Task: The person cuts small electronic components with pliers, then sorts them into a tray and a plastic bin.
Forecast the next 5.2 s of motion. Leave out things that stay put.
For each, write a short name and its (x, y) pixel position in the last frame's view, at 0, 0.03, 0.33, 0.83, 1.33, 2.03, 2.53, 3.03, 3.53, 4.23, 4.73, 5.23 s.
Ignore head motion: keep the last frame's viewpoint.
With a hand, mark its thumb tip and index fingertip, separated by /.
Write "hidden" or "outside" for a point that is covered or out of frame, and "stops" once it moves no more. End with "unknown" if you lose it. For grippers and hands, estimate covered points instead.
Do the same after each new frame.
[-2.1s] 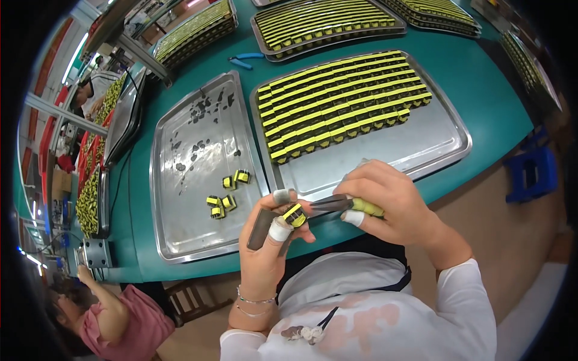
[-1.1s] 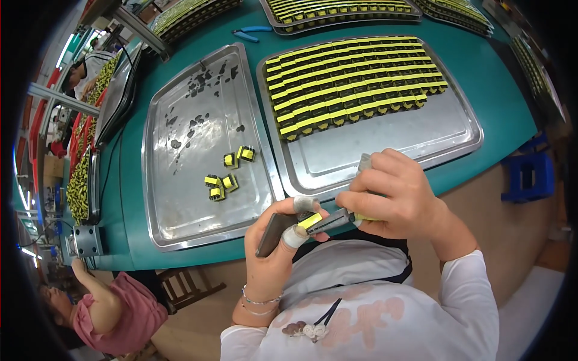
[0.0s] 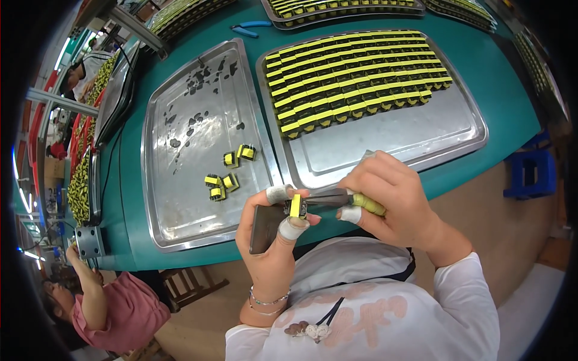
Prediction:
pliers with yellow-wrapped handles: (348, 199) (346, 199) (344, 202) (344, 193) (346, 201) (326, 224) (329, 255) (404, 221) (472, 95) (438, 93) (341, 197) (338, 200)
square dark metal plate: (266, 228) (265, 228) (270, 232) (275, 228) (264, 222) (289, 228) (300, 220) (215, 234) (232, 208) (220, 233) (244, 219) (255, 228)
yellow and black component: (296, 207) (296, 207) (299, 209) (314, 215) (314, 219) (303, 216) (343, 216) (382, 214) (458, 93) (447, 96) (435, 98) (435, 98)
yellow and black component: (217, 193) (217, 193) (217, 193) (217, 193) (217, 193) (217, 193) (217, 193) (231, 193) (245, 193) (222, 202) (278, 197) (287, 198)
left hand: (303, 219)/(283, 193) (303, 218)/(284, 192) (305, 219)/(285, 194) (290, 212)/(291, 179) (196, 232)/(250, 166) (243, 269)/(267, 152) (260, 221)/(315, 161) (223, 214)/(217, 194) (246, 211)/(245, 186) (213, 209)/(216, 187) (268, 208)/(272, 175) (291, 212)/(278, 183)
right hand: (351, 214)/(348, 190) (350, 213)/(347, 189) (351, 209)/(348, 191) (332, 222)/(317, 196) (319, 237)/(314, 203) (330, 232)/(304, 213) (332, 236)/(311, 231) (381, 209)/(383, 191) (469, 105)/(470, 84) (445, 103)/(440, 85) (338, 215)/(342, 184) (341, 209)/(339, 190)

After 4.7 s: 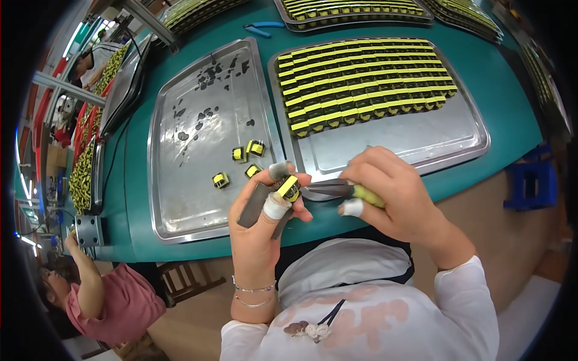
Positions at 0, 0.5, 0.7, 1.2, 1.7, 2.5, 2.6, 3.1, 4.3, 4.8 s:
pliers with yellow-wrapped handles: (350, 190) (346, 193) (348, 192) (350, 190) (354, 183) (341, 210) (337, 215) (335, 224) (333, 255) (485, 115)
square dark metal plate: (256, 206) (267, 214) (269, 213) (276, 216) (285, 219) (281, 214) (283, 215) (295, 218) (317, 203) (216, 198)
yellow and black component: (288, 188) (298, 189) (301, 188) (309, 190) (325, 203) (309, 210) (305, 211) (310, 214) hidden (468, 106)
yellow and black component: (220, 180) (220, 180) (220, 180) (220, 180) (220, 180) (220, 180) (220, 180) (220, 180) (220, 180) (235, 176)
left hand: (281, 195)/(284, 166) (303, 199)/(290, 173) (304, 199)/(290, 173) (310, 199)/(297, 176) (303, 201)/(309, 168) (207, 221)/(264, 141) (207, 230)/(265, 141) (248, 234)/(278, 139) (315, 206)/(327, 176) (221, 193)/(225, 170)
right hand: (346, 208)/(351, 177) (348, 202)/(348, 183) (356, 200)/(353, 183) (356, 202)/(352, 182) (342, 206)/(329, 193) (318, 222)/(309, 198) (324, 223)/(307, 200) (334, 227)/(314, 209) (333, 236)/(318, 229) (468, 115)/(478, 99)

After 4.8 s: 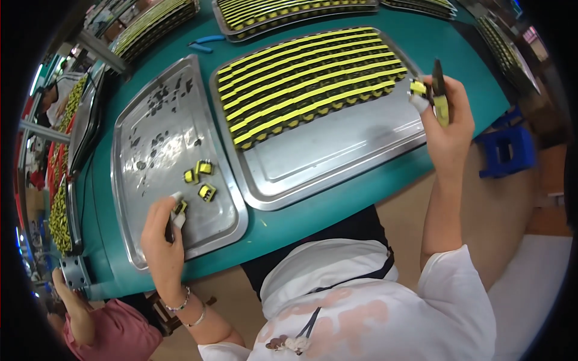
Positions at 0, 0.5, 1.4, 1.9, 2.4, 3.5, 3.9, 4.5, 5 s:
pliers with yellow-wrapped handles: (440, 95) (399, 77) (285, 217) (284, 217) (288, 212) (278, 239) (273, 257) (279, 252) (300, 277)
square dark metal plate: (170, 230) (158, 232) (206, 251) (209, 253) (218, 254) (213, 254) (221, 260) (234, 258) (272, 229)
yellow and black component: (418, 88) (410, 89) (394, 91) stops
yellow and black component: (181, 207) (168, 217) (224, 227) (224, 228) (234, 226) (236, 246) (241, 256) (248, 249) (329, 185)
left hand: (174, 224)/(173, 201) (182, 217)/(165, 205) (240, 234)/(217, 210) (246, 233)/(216, 216) (256, 234)/(224, 214) (147, 271)/(191, 184) (161, 278)/(197, 183) (184, 290)/(221, 179) (268, 242)/(280, 194)
right hand: (420, 98)/(429, 79) (404, 86)/(402, 69) (284, 233)/(286, 207) (295, 226)/(291, 209) (292, 222)/(294, 205) (276, 247)/(237, 229) (280, 252)/(242, 243) (287, 257)/(258, 246) (291, 255)/(279, 255)

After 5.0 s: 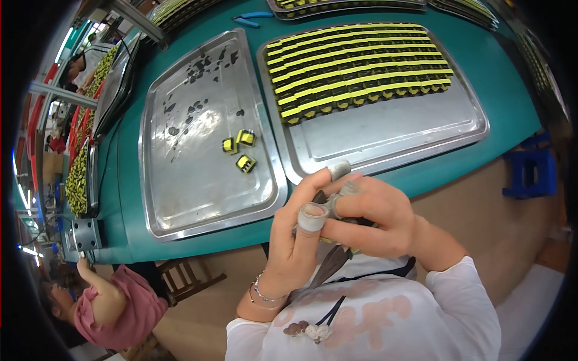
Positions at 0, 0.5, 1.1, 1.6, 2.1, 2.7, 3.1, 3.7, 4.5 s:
pliers with yellow-wrapped handles: (339, 253) (468, 124) (447, 75) (432, 112) (328, 191) (331, 190) (331, 188) (328, 190) (314, 206)
square dark metal plate: (319, 199) (228, 196) (228, 187) (225, 200) (243, 215) (251, 219) (253, 220) (261, 227) (257, 217)
yellow and black component: (380, 159) (447, 110) (447, 93) (446, 83) stops
yellow and black component: (246, 163) (246, 163) (239, 169) (255, 180) (275, 188) (280, 190) (281, 194) (302, 205) (287, 206)
left hand: (318, 209)/(328, 166) (231, 177)/(233, 154) (240, 179)/(234, 155) (251, 190)/(250, 155) (285, 202)/(264, 170) (295, 205)/(267, 181) (298, 208)/(272, 184) (279, 207)/(276, 163) (191, 224)/(240, 149)
right hand: (330, 230)/(321, 227) (450, 123)/(453, 97) (451, 82)/(450, 67) (424, 123)/(422, 107) (324, 208)/(329, 180) (333, 200)/(335, 181) (331, 203)/(334, 180) (314, 217)/(299, 188) (313, 219)/(283, 194)

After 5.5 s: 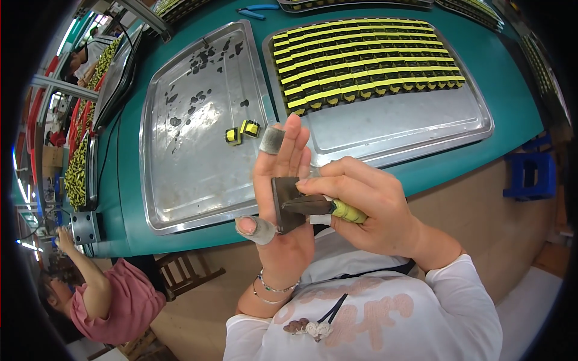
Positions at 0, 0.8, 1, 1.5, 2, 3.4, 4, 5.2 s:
pliers with yellow-wrapped handles: (330, 207) (326, 201) (316, 222) (338, 172) (309, 122) (322, 160) (311, 188) (312, 188)
square dark metal plate: (287, 204) (288, 190) (286, 191) (235, 171) (231, 179) (223, 204) (228, 205) (226, 214)
yellow and black component: hidden hidden hidden hidden (310, 131) (294, 120) stops
yellow and black component: (233, 135) (233, 135) (233, 135) (234, 138) (241, 165) (254, 180) (263, 190) (256, 191)
left hand: (222, 220)/(271, 127) (258, 203)/(291, 129) (230, 193)/(293, 139) (238, 162)/(224, 129) (248, 173)/(236, 155) (252, 192)/(244, 161) (255, 196)/(262, 169) (260, 201)/(243, 178)
right hand: (337, 211)/(306, 188) (332, 210)/(309, 190) (328, 210)/(298, 202) (342, 177)/(322, 155) (326, 131)/(311, 111) (318, 172)/(321, 151) (326, 198)/(315, 179) (325, 195)/(318, 180)

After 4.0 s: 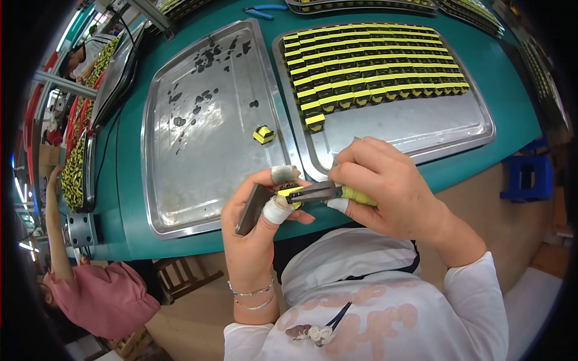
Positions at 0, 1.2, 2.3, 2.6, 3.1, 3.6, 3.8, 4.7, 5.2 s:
pliers with yellow-wrapped handles: (336, 191) (336, 191) (335, 194) (333, 197) (334, 193) (346, 181) (347, 182) (325, 207) (323, 213)
square dark metal plate: (253, 209) (252, 220) (249, 225) (250, 226) (249, 223) (272, 219) (274, 219) (267, 214) (278, 211)
yellow and black component: (290, 194) (284, 194) (279, 199) (280, 199) (277, 195) (311, 201) (314, 203) (297, 212) hidden
left hand: (286, 200)/(286, 171) (290, 206)/(269, 181) (298, 210)/(262, 189) (301, 211)/(264, 189) (290, 208)/(257, 185) (296, 198)/(287, 168) (293, 198)/(290, 172) (189, 219)/(244, 141) unknown
right hand: (349, 201)/(341, 182) (347, 199)/(344, 184) (341, 208)/(339, 187) (343, 206)/(337, 187) (345, 199)/(337, 182) (329, 214)/(308, 182) (331, 213)/(308, 185) (323, 218)/(302, 188) (331, 215)/(302, 195)

